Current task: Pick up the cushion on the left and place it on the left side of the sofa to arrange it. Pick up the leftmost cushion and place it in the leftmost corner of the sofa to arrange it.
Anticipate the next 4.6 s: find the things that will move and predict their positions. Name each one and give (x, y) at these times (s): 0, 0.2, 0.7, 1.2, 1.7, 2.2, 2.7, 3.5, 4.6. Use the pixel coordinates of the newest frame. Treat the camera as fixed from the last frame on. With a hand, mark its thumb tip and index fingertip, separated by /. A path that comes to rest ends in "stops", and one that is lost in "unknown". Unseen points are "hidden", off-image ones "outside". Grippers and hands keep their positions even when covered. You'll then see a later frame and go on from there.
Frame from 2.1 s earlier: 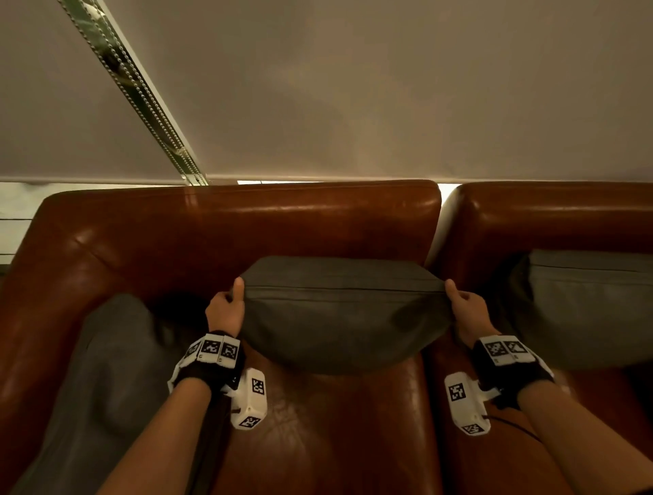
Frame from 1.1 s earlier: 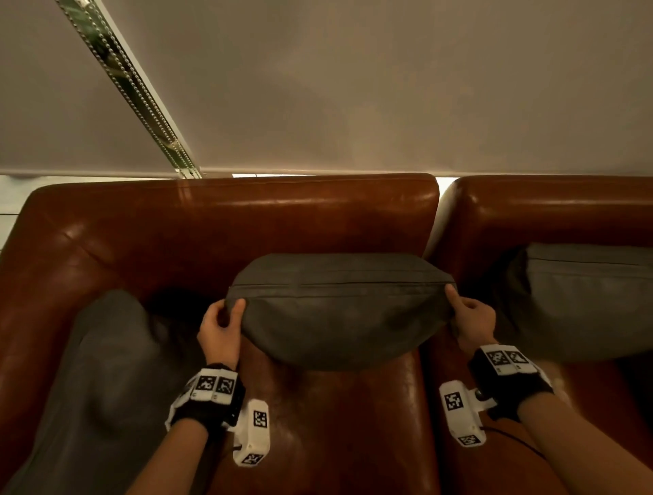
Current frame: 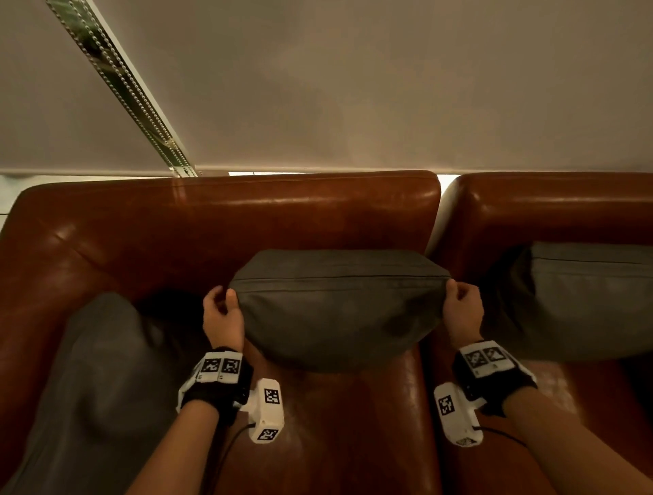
grey zippered cushion: (338, 306) (341, 307) (341, 305) (346, 305) (340, 305) (338, 302) (342, 305) (343, 304) (302, 378)
left hand: (229, 289)/(220, 287) (236, 284)/(231, 284) (237, 278)/(238, 279) (237, 262)/(236, 267) (233, 259)/(230, 258) (296, 280)/(292, 259) (236, 267)/(234, 277) (228, 266)/(221, 258) (210, 464)/(145, 463)
right hand: (452, 280)/(455, 282) (390, 270)/(402, 249) (427, 268)/(440, 265) (444, 260)/(439, 271) (437, 258)/(447, 256) (355, 282)/(361, 262) (449, 273)/(450, 280) (451, 271)/(449, 279) (215, 390)/(141, 418)

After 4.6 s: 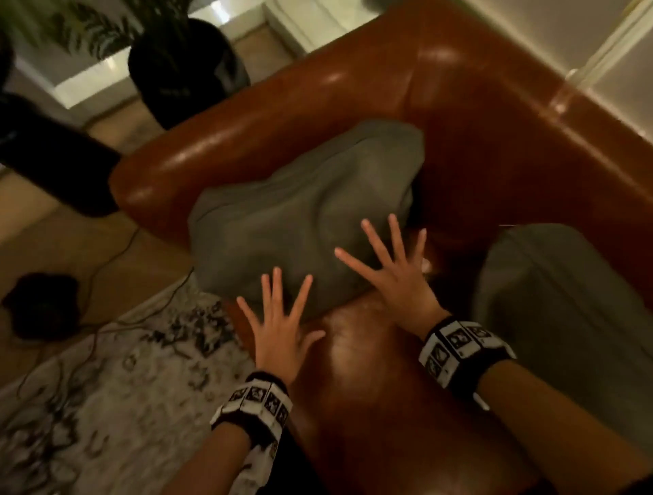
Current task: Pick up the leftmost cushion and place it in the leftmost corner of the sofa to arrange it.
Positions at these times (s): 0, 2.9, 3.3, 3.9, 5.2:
grey zippered cushion: (306, 219) hidden (276, 250) (276, 231) (263, 214)

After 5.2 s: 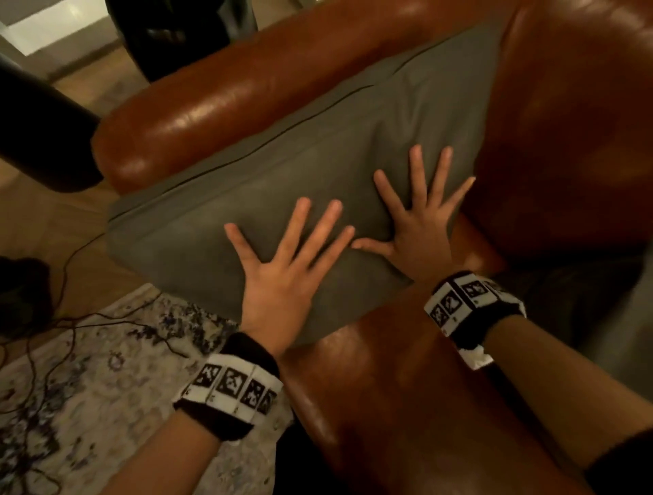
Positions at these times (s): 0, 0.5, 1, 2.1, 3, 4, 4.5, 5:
grey zippered cushion: (316, 194) (317, 196) (322, 201) (316, 214) (350, 205) (378, 187) (390, 203) (392, 214)
right hand: (350, 230)/(375, 159) (417, 236)/(438, 235) (385, 272)/(445, 249) (304, 183)/(288, 157) (511, 52)/(503, 95) outside/(533, 35) (566, 47)/(565, 59) (615, 61)/(612, 73)

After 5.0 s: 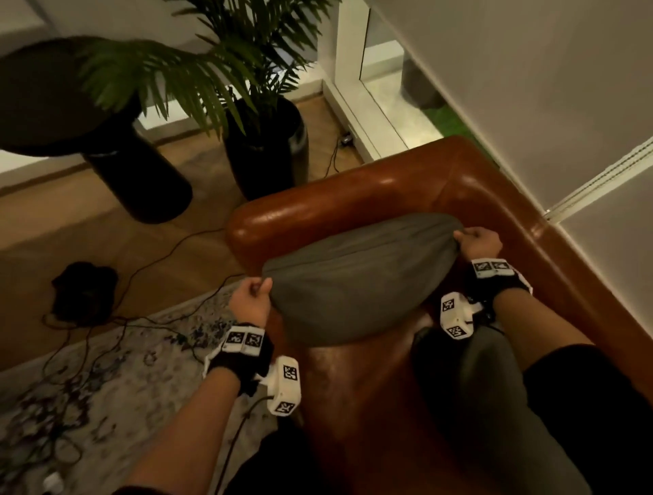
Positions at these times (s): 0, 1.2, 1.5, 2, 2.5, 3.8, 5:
grey zippered cushion: (359, 279) (360, 266) (359, 262) (360, 270) stops
left hand: (268, 280)/(262, 284) (268, 259)/(270, 277) (280, 255)/(269, 251) (306, 271)/(298, 251) (273, 268)/(268, 278) (287, 287)/(284, 296) (275, 258)/(275, 276)
right hand: (457, 232)/(463, 234) (436, 217)/(438, 221) (410, 217)/(416, 205) (406, 229)/(405, 218) (437, 216)/(441, 219) (455, 236)/(457, 233) (438, 215)/(440, 217)

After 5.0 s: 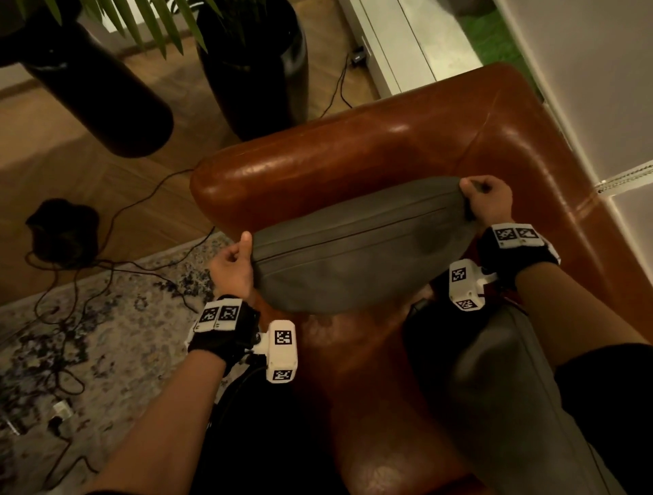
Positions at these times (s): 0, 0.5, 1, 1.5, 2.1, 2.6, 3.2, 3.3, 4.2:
left hand: (246, 231)/(249, 249) (241, 237)/(242, 245) (261, 236)/(252, 220) (271, 249)/(245, 223) (252, 264)/(250, 273) (337, 276)/(327, 244) (338, 244)/(322, 217) (338, 249)/(322, 222) (367, 230)/(361, 204)
right hand: (461, 180)/(462, 182) (479, 178)/(478, 200) (442, 185)/(450, 170) (439, 198)/(445, 180) (489, 187)/(484, 202) (370, 247)/(367, 221) (352, 247)/(349, 218) (350, 232)/(348, 204) (448, 202)/(451, 179)

